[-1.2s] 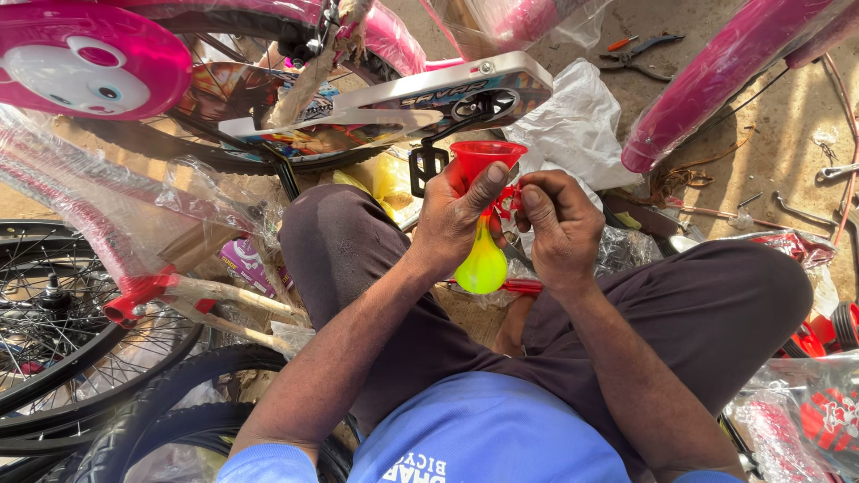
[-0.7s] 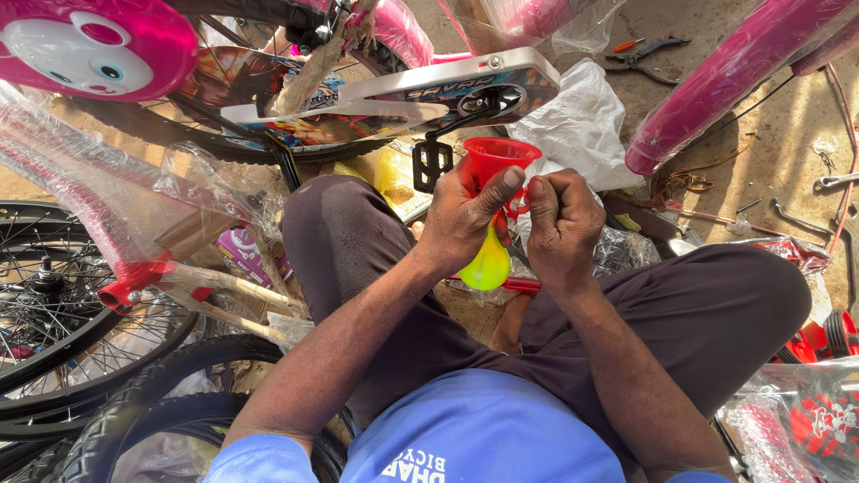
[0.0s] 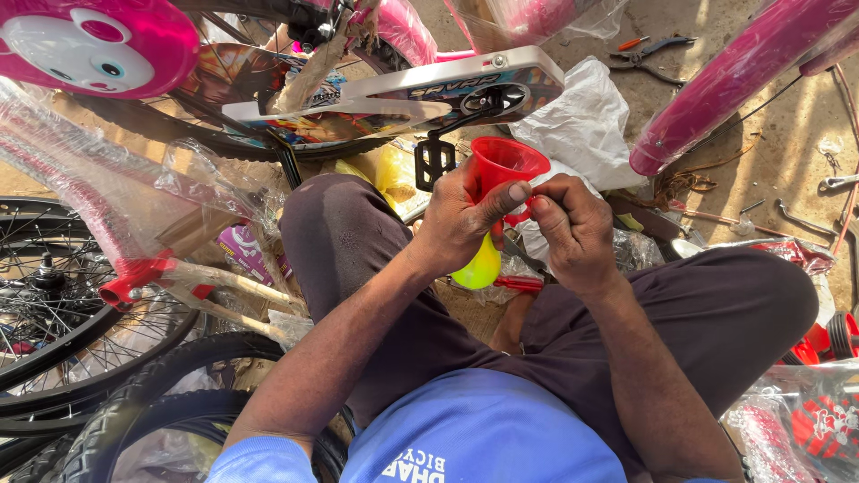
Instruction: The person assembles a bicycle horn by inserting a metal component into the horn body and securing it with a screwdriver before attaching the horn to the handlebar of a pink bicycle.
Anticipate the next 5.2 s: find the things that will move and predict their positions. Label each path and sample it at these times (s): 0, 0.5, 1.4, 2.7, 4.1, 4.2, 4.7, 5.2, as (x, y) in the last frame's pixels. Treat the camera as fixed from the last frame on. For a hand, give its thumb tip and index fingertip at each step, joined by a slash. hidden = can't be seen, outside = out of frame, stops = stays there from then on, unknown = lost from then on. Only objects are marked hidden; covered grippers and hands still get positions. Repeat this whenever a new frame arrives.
left hand: (518, 188)/(521, 174) (522, 207)/(523, 168) (527, 189)/(522, 182) (500, 212)/(503, 186) (518, 208)/(511, 201) (520, 209)/(510, 203) (526, 222)/(519, 214) (522, 215)/(516, 217)
right hand: (537, 199)/(534, 199) (551, 198)/(529, 205) (533, 203)/(530, 211) (583, 255)/(565, 260) (628, 260)/(623, 227) (628, 262)/(621, 228) (619, 266)/(610, 240) (616, 255)/(631, 239)

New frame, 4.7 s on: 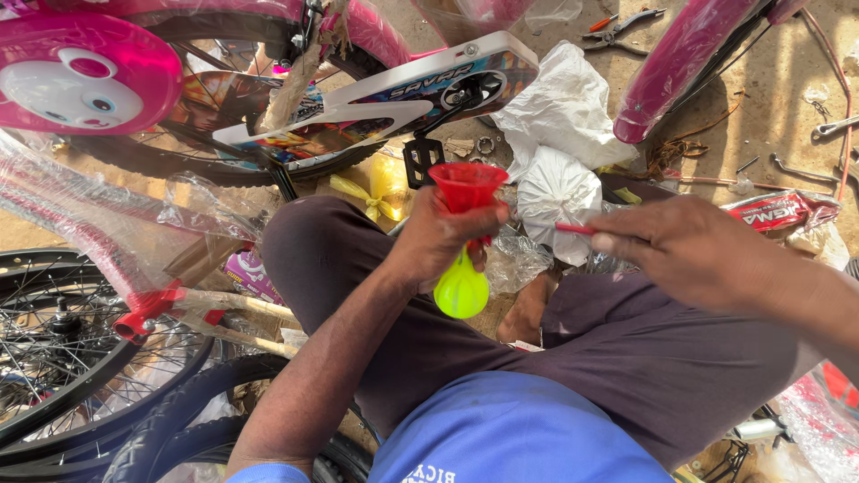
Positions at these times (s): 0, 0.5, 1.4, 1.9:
left hand: (504, 212)/(499, 206) (498, 206)/(496, 209) (522, 231)/(523, 215) (526, 227)/(526, 215)
right hand: (602, 246)/(592, 222) (597, 235)/(610, 218) (572, 244)/(582, 284) (557, 242)/(564, 245)

